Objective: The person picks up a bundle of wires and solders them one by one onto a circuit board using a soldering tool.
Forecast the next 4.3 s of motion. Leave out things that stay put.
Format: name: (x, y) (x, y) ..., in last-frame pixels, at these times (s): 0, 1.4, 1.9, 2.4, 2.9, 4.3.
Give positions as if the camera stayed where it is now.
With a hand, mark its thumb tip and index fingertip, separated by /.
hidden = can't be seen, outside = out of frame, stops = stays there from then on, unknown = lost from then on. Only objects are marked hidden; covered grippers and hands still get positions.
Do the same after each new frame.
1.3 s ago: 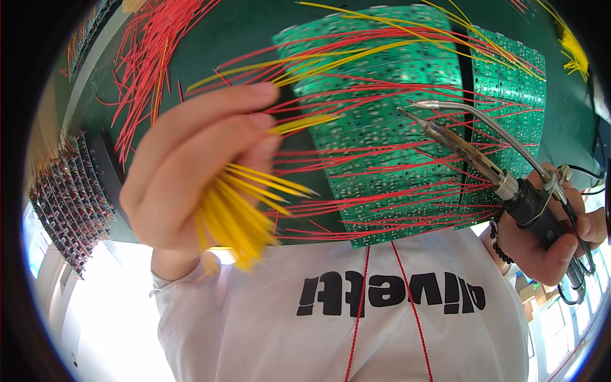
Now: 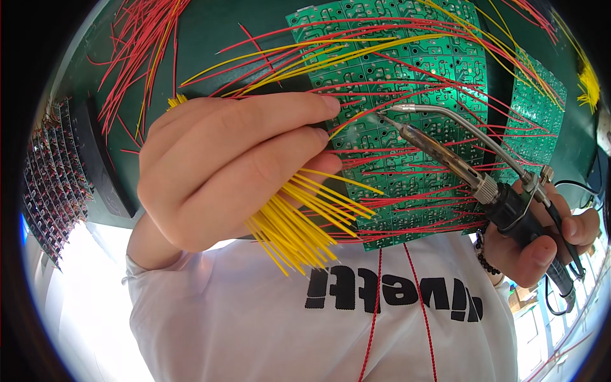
bundle of yellow wires: (272, 212) (272, 206) (273, 203) (38, 188) (302, 117) (320, 179)
soldering iron with solder feed tube: (503, 203) (500, 200) (516, 213) (517, 208) (520, 195) (519, 193)
left hand: (315, 146)/(308, 131) (318, 138)/(297, 128) (316, 146)/(288, 122) unknown
right hand: (562, 220)/(560, 235) (556, 204)/(551, 224) (555, 265)/(545, 248) (572, 225)/(564, 229) (554, 238)/(558, 228) (556, 220)/(544, 222)

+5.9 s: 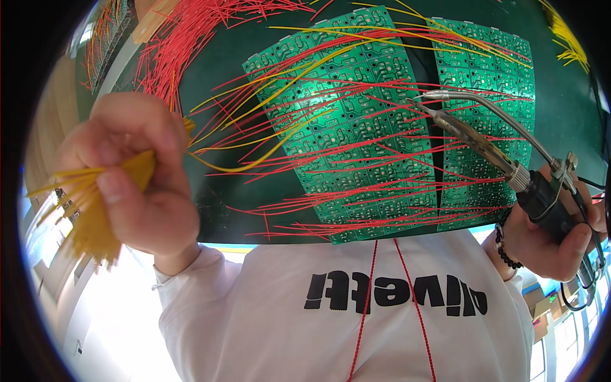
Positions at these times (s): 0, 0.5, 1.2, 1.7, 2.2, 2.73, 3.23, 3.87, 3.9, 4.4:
bundle of yellow wires: (110, 181) (295, 167) (298, 142) (303, 141) (305, 142) (305, 143) (298, 132) (158, 198) (174, 187) (281, 142)
soldering iron with solder feed tube: (533, 193) (531, 181) (518, 169) (507, 165) (501, 160) (499, 167) (527, 171) (543, 169) (546, 169) (552, 92)
left hand: (87, 175)/(108, 122) (305, 115)/(302, 108) (322, 95)/(311, 79) (325, 93)/(317, 79) (322, 93)/(317, 78) (322, 88)/(318, 77) (316, 86)/(321, 72) (205, 134)/(181, 100) (246, 118)/(216, 89) (330, 87)/(339, 68)
right hand: (586, 221)/(571, 229) (568, 223)/(553, 183) (576, 196)/(565, 173) (578, 170)/(569, 194) (567, 158)/(570, 185) (562, 192)/(569, 207) (588, 176)/(574, 197) (571, 201)/(562, 182) (571, 202)/(565, 183) (567, 121)/(586, 109)

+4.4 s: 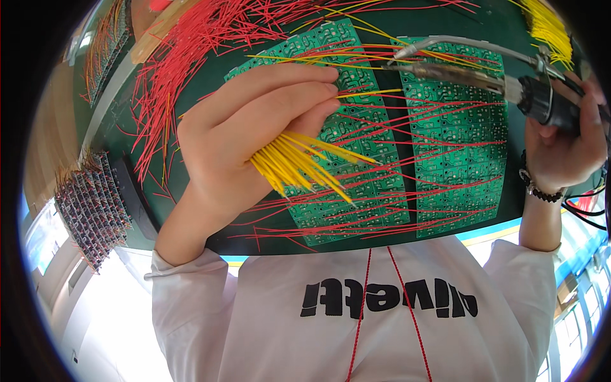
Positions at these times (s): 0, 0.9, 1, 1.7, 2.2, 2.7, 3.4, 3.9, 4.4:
bundle of yellow wires: (275, 158) (286, 165) (287, 153) (287, 150) (286, 150) (286, 150) (286, 149) (116, 140) (339, 194)
soldering iron with solder feed tube: (535, 96) (503, 107) (501, 93) (499, 95) (505, 99) (490, 96) (504, 116) (569, 119) (542, 147)
left hand: (319, 107)/(326, 90) (295, 105)/(294, 101) (296, 99)/(293, 95) (297, 99)/(293, 93) (298, 98)/(293, 93) (295, 99)/(291, 93) (296, 97)/(291, 94) (95, 116)/(137, 65) (368, 133)/(375, 120)
right hand: (550, 123)/(570, 109) (523, 83)/(517, 66) (509, 70)/(506, 50) (507, 81)/(527, 66) (498, 101)/(527, 62) (493, 100)/(544, 38) (549, 95)/(537, 81) (563, 130)/(574, 114) (562, 141)/(556, 117)

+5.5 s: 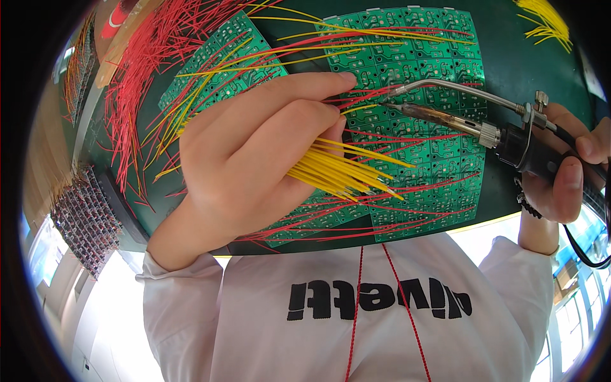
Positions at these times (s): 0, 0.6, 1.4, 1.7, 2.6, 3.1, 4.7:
bundle of yellow wires: (315, 165) (316, 164) (316, 162) (317, 163) (54, 204) (308, 176) (325, 145)
soldering iron with solder feed tube: (513, 145) (519, 156) (511, 152) (509, 156) (567, 163) (547, 149) (548, 151)
left hand: (325, 117)/(316, 113) (327, 118)/(318, 113) (325, 117)/(316, 113) (326, 117)/(317, 113) (74, 162)/(123, 52) (357, 118)/(362, 89) (346, 103)/(336, 99)
right hand: (576, 139)/(546, 156) (566, 139)/(551, 153) (524, 118)/(534, 135) (486, 85)/(504, 106) (591, 130)/(582, 126) (589, 133)/(580, 119) (604, 160)/(580, 124)

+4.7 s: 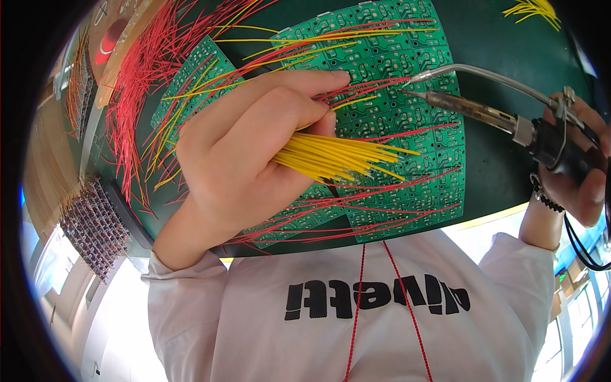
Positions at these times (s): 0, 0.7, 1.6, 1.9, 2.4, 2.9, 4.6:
bundle of yellow wires: (304, 153) (305, 152) (297, 149) (56, 237) (261, 243) (329, 147) hidden
soldering iron with solder feed tube: (542, 142) (513, 137) (563, 135) (555, 118) (555, 135) (546, 135) (543, 126)
left hand: (322, 110)/(309, 109) (320, 111)/(310, 111) (321, 106)/(318, 99) (51, 241)/(87, 155) (327, 141)/(334, 111) (345, 101)/(345, 89) unknown
right hand: (604, 147)/(576, 111) (599, 153)/(567, 110) (604, 157)/(588, 125) (601, 147)/(586, 117) (605, 157)/(591, 123) (603, 146)/(585, 107) (592, 114)/(582, 88)

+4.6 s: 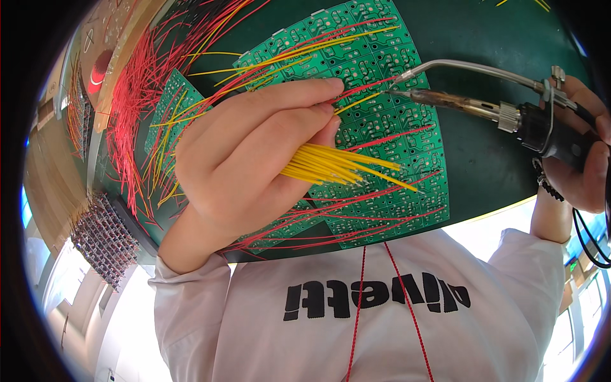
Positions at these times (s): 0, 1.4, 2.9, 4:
bundle of yellow wires: hidden (127, 220) hidden outside
soldering iron with solder feed tube: (532, 126) (553, 105) (547, 88) (541, 85)

